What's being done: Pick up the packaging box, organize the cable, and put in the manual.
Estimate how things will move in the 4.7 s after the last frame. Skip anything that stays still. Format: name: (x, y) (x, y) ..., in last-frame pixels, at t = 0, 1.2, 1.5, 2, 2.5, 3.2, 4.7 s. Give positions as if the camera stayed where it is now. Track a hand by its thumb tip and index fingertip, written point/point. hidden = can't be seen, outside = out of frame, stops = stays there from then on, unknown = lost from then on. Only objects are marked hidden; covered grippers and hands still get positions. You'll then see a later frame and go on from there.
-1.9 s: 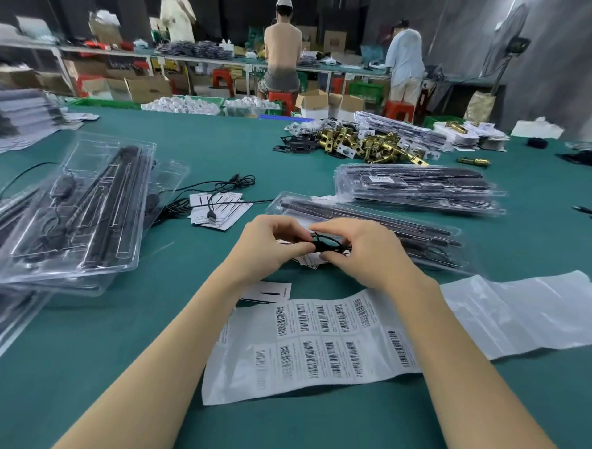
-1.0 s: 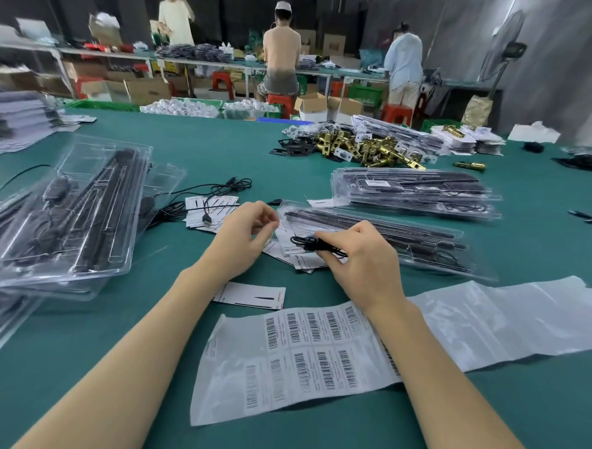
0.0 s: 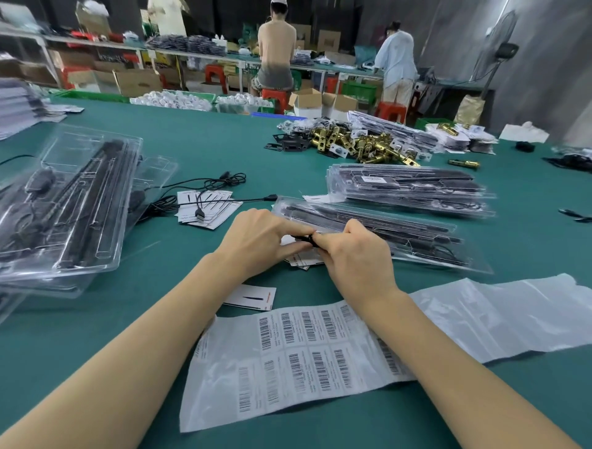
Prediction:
bundled black cable: (307, 239) (324, 239) (322, 240) (327, 239) (333, 240) (333, 239) (322, 240)
left hand: (314, 238)/(321, 228) (314, 227)/(307, 225) (314, 240)/(310, 235) (310, 247)/(324, 228) (305, 249)/(330, 230) (310, 248)/(327, 235) (306, 241)/(306, 234)
right hand: (324, 247)/(317, 247) (331, 271)/(338, 249) (320, 263)/(331, 229) (310, 264)/(327, 232) (307, 267)/(340, 230) (314, 265)/(336, 236) (311, 267)/(335, 237)

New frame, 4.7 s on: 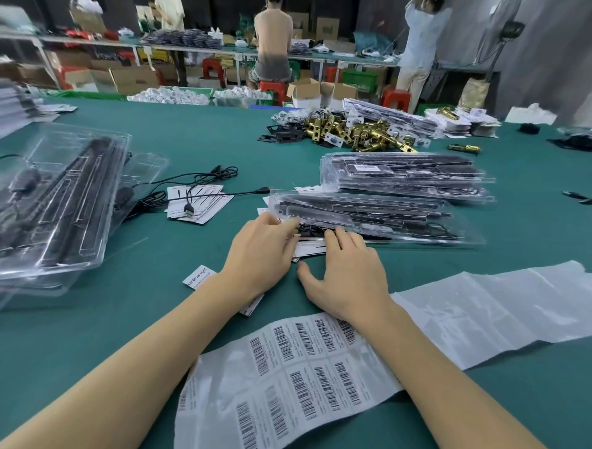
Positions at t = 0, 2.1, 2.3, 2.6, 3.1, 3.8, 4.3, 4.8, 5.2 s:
small white paper manual: hidden hidden (240, 171) (322, 223) (325, 224) (316, 225) (318, 227) (315, 228) (320, 226)
right hand: (301, 259)/(326, 228) (233, 190)/(227, 185) (259, 161)/(244, 145) (348, 240)/(338, 229) (356, 231)/(347, 224) (336, 233)/(331, 232) (347, 231)/(342, 233) (341, 236)/(340, 244) (313, 258)/(314, 235)

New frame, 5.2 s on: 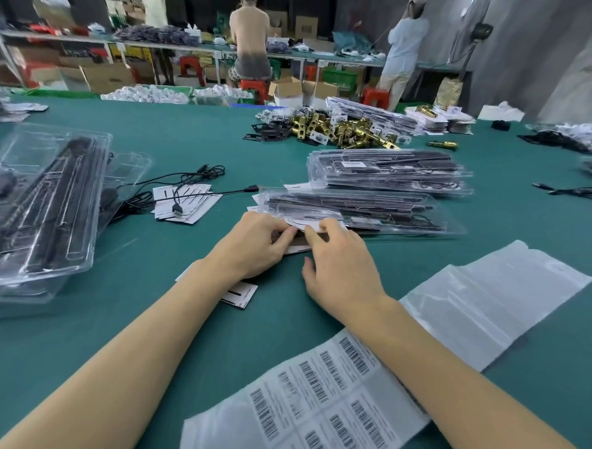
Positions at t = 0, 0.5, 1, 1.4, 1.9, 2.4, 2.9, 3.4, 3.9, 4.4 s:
left hand: (294, 227)/(284, 249) (292, 229)/(287, 246) (295, 226)/(291, 242) (290, 222)/(289, 238) (293, 221)/(288, 227) (287, 233)/(288, 228) (298, 232)/(301, 220) (296, 234)/(299, 217) stops
right hand: (306, 253)/(305, 231) (288, 252)/(303, 220) (287, 255)/(303, 217) (283, 256)/(302, 216) (285, 254)/(300, 218) (284, 252)/(299, 218) (289, 254)/(312, 224) (304, 241)/(333, 225) (304, 239)/(328, 218) (309, 232)/(331, 227)

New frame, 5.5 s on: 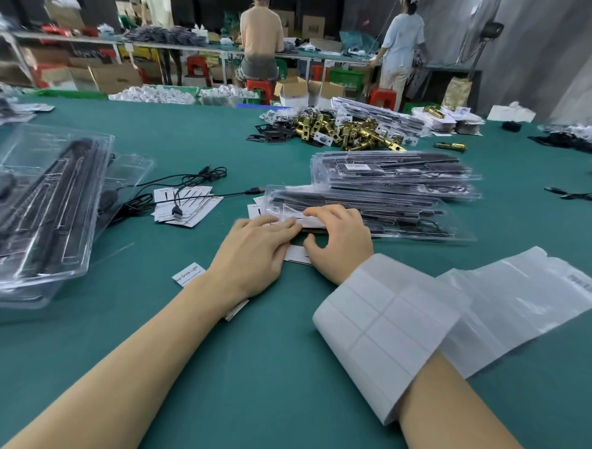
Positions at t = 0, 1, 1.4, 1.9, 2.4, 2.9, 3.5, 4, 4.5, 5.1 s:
clear plastic packaging box: (366, 215) (372, 216) (371, 216) (368, 207) (366, 210) (339, 198) (304, 197) (302, 205) (306, 213) (280, 189)
small white paper manual: (298, 218) (300, 219) (296, 221) (296, 212) (292, 217) (282, 210) (244, 216) (247, 211) (248, 211) (217, 199)
left hand: (286, 239)/(301, 220) (287, 243)/(296, 238) (257, 211)/(252, 221) (269, 213)/(269, 206) (261, 216)/(269, 214) (239, 206)/(240, 199) (205, 216)/(206, 204) (207, 206)/(208, 197) (229, 197)/(233, 197) (189, 187)/(197, 186)
right hand: (310, 232)/(304, 211) (315, 229)/(307, 217) (308, 232)/(303, 222) (309, 227)/(308, 227) (305, 231)/(304, 230) (329, 214)/(334, 208) (348, 213)/(358, 205) (311, 232)/(310, 218) (311, 231)/(308, 220) (369, 209)/(384, 200)

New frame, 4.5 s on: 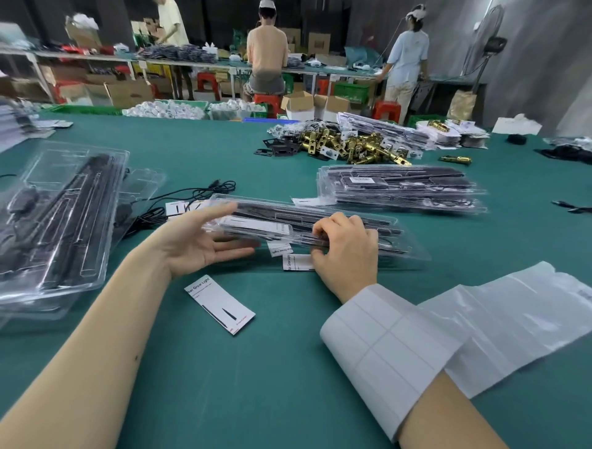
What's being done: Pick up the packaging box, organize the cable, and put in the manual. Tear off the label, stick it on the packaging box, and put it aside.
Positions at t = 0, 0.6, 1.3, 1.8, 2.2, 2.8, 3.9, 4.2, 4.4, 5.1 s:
clear plastic packaging box: (313, 227) (289, 202) (283, 201) (293, 204) (293, 218) (284, 211) (317, 214) (346, 201) (332, 205) (276, 219)
small white paper manual: (256, 225) (227, 213) (220, 213) (229, 218) (234, 216) (235, 206) hidden hidden hidden hidden
long barcode label sheet: (430, 338) (430, 338) (430, 338) (430, 338) (430, 338) (430, 338) (430, 338) (430, 338) (447, 342) (385, 340)
left hand: (239, 212)/(242, 211) (200, 202)/(208, 200) (197, 206)/(206, 200) (195, 220)/(195, 211) (197, 214)/(198, 211) (194, 181)/(205, 190) (275, 219)/(255, 214) (332, 221)/(311, 231) (421, 270)/(405, 252) (272, 278)/(281, 271)
right hand: (318, 245)/(315, 234) (375, 224)/(389, 214) (378, 236)/(373, 213) (389, 234)/(383, 213) (329, 222)/(327, 217) (307, 226)/(307, 226) (347, 205)/(352, 216) (340, 203)/(351, 219) unknown

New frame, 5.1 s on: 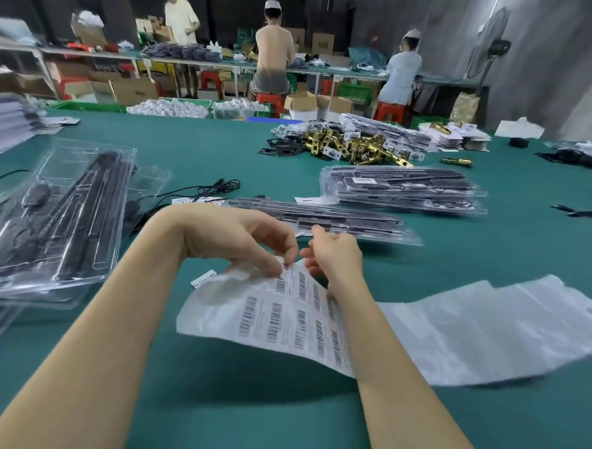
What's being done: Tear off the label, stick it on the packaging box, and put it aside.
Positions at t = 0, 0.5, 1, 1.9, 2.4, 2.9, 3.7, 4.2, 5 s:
clear plastic packaging box: (319, 220) (319, 220) (319, 220) (319, 220) (319, 220) (319, 220) (336, 235) (357, 240) (357, 240)
bundled black cable: hidden hidden hidden hidden (249, 229) (249, 229) (281, 244) (294, 252) (294, 252)
long barcode label sheet: (384, 333) (356, 278) (372, 254) (374, 249) (370, 323) (399, 343) stops
small barcode sticker: hidden (282, 236) (283, 237) (281, 243) (321, 211) (331, 215) (311, 228) (297, 235) (296, 220)
left hand: (277, 274)/(285, 268) (277, 233)/(281, 228) (278, 222)/(283, 216) (275, 225)/(276, 227) (238, 264)/(244, 264) (324, 268)/(312, 271) (256, 220)/(235, 241) (296, 219)/(293, 215) (293, 230)/(283, 231)
right hand: (313, 230)/(304, 250) (294, 219)/(291, 217) (280, 225)/(281, 214) (279, 232)/(282, 229) (329, 204)/(334, 199) (341, 215)/(344, 213) (322, 223)/(322, 220) (304, 226)/(303, 222) (306, 216)/(307, 217)

